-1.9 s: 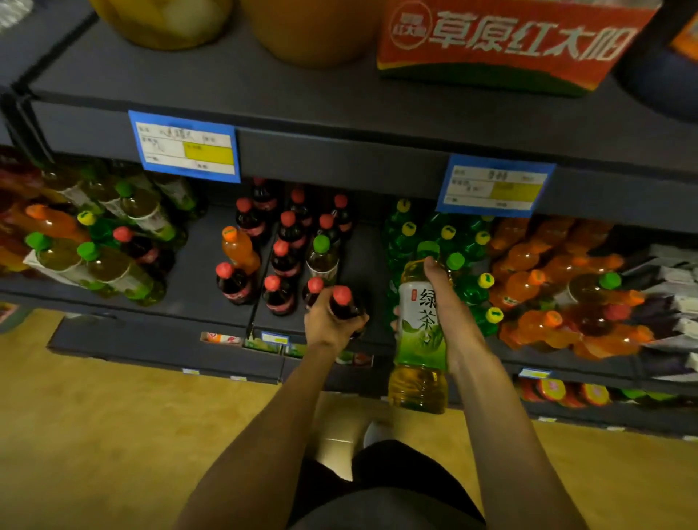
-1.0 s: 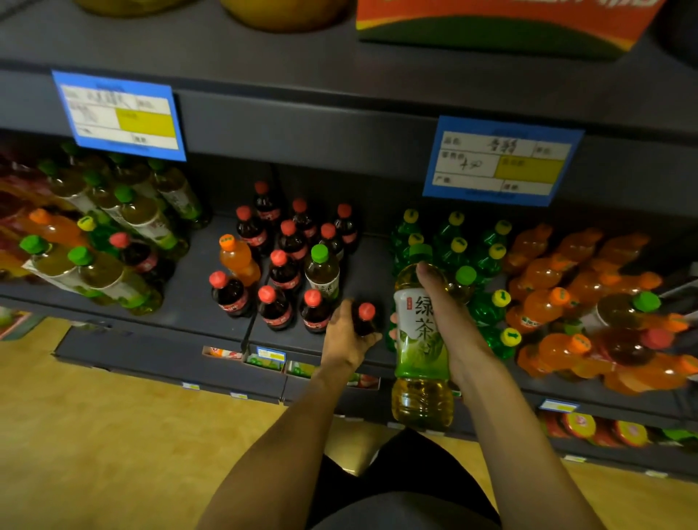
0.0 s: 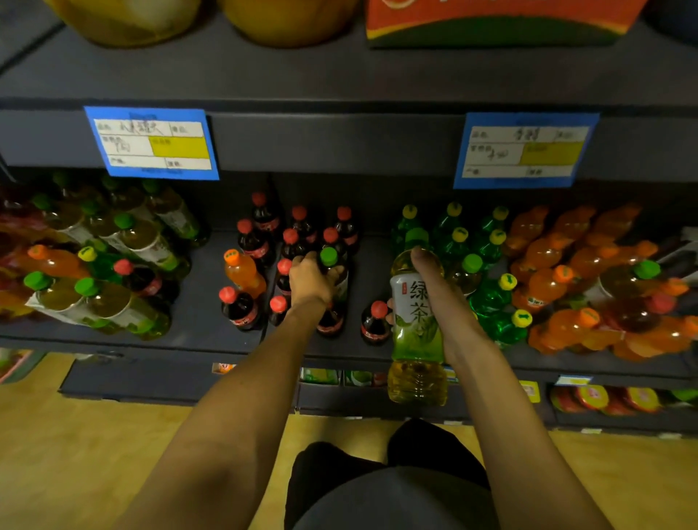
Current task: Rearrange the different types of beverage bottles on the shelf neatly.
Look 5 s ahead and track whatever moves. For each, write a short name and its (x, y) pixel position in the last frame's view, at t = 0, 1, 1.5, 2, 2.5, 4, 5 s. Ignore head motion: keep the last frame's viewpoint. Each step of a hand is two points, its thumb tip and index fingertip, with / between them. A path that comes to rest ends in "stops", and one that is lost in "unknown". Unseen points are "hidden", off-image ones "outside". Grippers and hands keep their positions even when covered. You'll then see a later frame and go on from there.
green tea bottle: (418, 325) (443, 331) (413, 357) (370, 407) (391, 376) (349, 287) (380, 285)
green tea bottle: (335, 278) (343, 242) (317, 336) (255, 411) (271, 397) (261, 343) (300, 347)
left hand: (338, 268)/(322, 263) (325, 206)/(309, 200) (281, 261)/(298, 277) (270, 317)/(288, 354) (288, 304)/(302, 334) (248, 267)/(270, 298) (269, 282)/(290, 300)
right hand: (407, 254)/(402, 274) (434, 245)/(417, 276) (406, 276)/(394, 302) (384, 323)/(353, 358) (412, 312)/(393, 331) (328, 242)/(327, 271) (363, 232)/(351, 263)

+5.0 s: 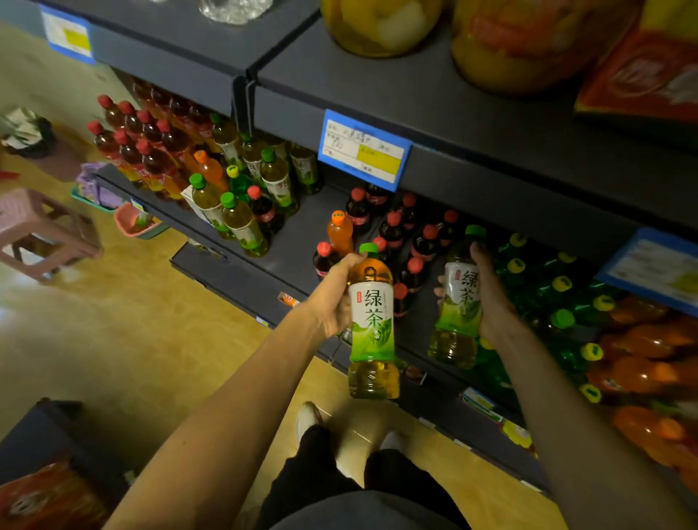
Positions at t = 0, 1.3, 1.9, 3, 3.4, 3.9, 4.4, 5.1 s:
green tea bottle: (460, 301) (198, 307) (174, 257) (163, 233) (181, 225) (182, 228) (167, 219) (144, 188)
green tea bottle: (372, 323) (114, 334) (82, 272) (110, 210) (140, 213) (170, 216) (124, 221) (82, 215)
left hand: (368, 259)/(379, 281) (98, 263)/(144, 295) (77, 214)/(106, 246) (126, 165)/(140, 194) unknown
right hand: (467, 247)/(442, 268) (180, 243)/(160, 285) (159, 199)/(140, 233) (141, 175)/(166, 201) (153, 173)/(181, 194) (162, 181)/(175, 196) (137, 167)/(173, 184) (128, 143)/(137, 149)

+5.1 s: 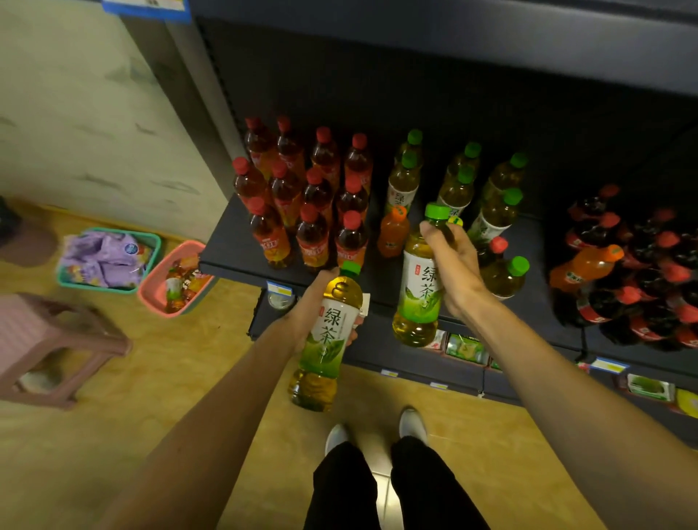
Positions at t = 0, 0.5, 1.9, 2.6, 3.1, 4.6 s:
green tea bottle: (422, 280) (396, 250) (395, 255) (395, 255) (395, 255) hidden
green tea bottle: (328, 338) (326, 327) (337, 338) (410, 353) (526, 360) outside
white and blue milk carton: (364, 305) (364, 305) (391, 308) (479, 344) (589, 334) outside
left hand: (341, 272)/(362, 315) (339, 262)/(361, 305) (358, 259)/(387, 311) (444, 276)/(463, 323) (533, 285)/(568, 335) outside
right hand: (419, 227)/(423, 232) (377, 232)/(400, 223) (373, 316)/(379, 290) (509, 320)/(503, 308) (635, 286)/(591, 308) outside

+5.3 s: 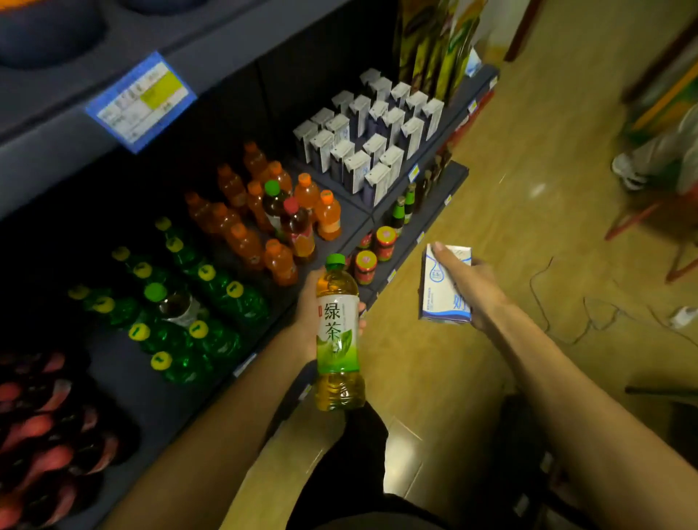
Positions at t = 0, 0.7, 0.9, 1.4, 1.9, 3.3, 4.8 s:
green tea bottle: (338, 334) (358, 201) (384, 171) (395, 171) (386, 196) (435, 236) (361, 243)
white and blue milk carton: (446, 283) (406, 145) (393, 97) (363, 114) (352, 141) hidden hidden
left hand: (328, 269)/(359, 302) (328, 158)/(365, 172) (349, 141)/(383, 146) (357, 145)/(386, 150) (344, 177)/(375, 173) (383, 224)/(406, 218) (313, 248)/(332, 228)
right hand: (430, 245)/(432, 265) (388, 123)/(398, 130) (385, 94)/(390, 80) (362, 121)/(352, 105) (356, 148)/(343, 135) (343, 170)/(336, 164) (326, 177)/(315, 171)

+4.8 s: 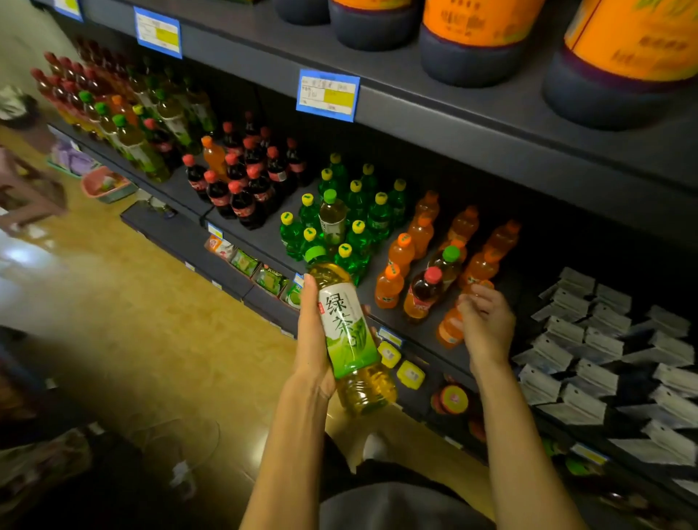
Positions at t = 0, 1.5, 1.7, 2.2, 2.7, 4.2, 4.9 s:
green tea bottle: (346, 330) (320, 287) (316, 288) (344, 299) (341, 332) outside outside
iced tea bottle with red and orange label: (422, 295) (422, 295) (421, 298) (440, 295) (440, 347) (75, 280) (2, 161)
left hand: (318, 277)/(361, 299) (292, 239)/(333, 260) (292, 238)/(331, 261) (319, 245)/(360, 269) (317, 268)/(360, 296) outside outside
right hand: (463, 299)/(471, 286) (419, 281)/(435, 274) (421, 287)/(436, 281) (479, 246)/(489, 243) (444, 255)/(427, 274) (21, 199)/(52, 223) outside

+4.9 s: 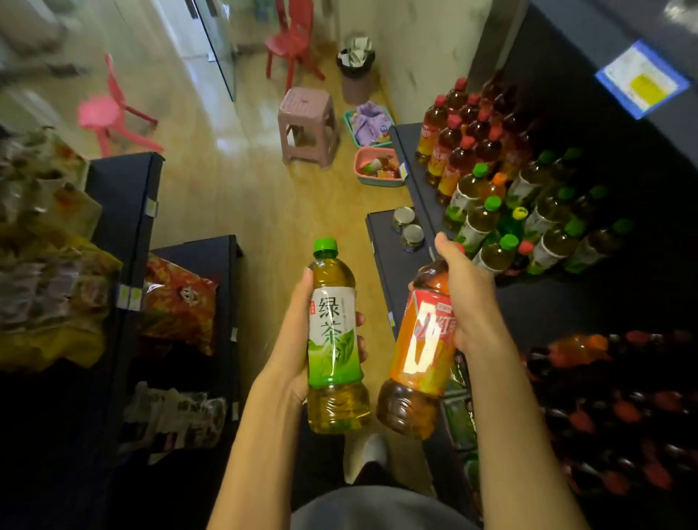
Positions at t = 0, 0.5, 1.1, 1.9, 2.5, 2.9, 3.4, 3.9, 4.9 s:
green tea bottle: (334, 338) (314, 166) (350, 79) (363, 38) (369, 61) (369, 64) (369, 43) (364, 54) (376, 150)
iced tea bottle with red and orange label: (423, 348) (382, 191) (399, 124) (417, 80) (423, 108) stops
left hand: (317, 272)/(359, 307) (312, 119)/(337, 153) (358, 44)/(370, 74) (383, 18)/(379, 34) (391, 37)/(387, 65) (392, 42)/(387, 66) (396, 19)/(391, 45) (397, 23)/(395, 72) (412, 104)/(407, 132)
right hand: (436, 234)/(438, 259) (402, 104)/(400, 116) (433, 57)/(435, 66) (424, 52)/(432, 58) (424, 84)/(434, 88) (426, 86)/(439, 90) (420, 40)/(423, 47) (386, 16)/(390, 43) (412, 136)/(401, 144)

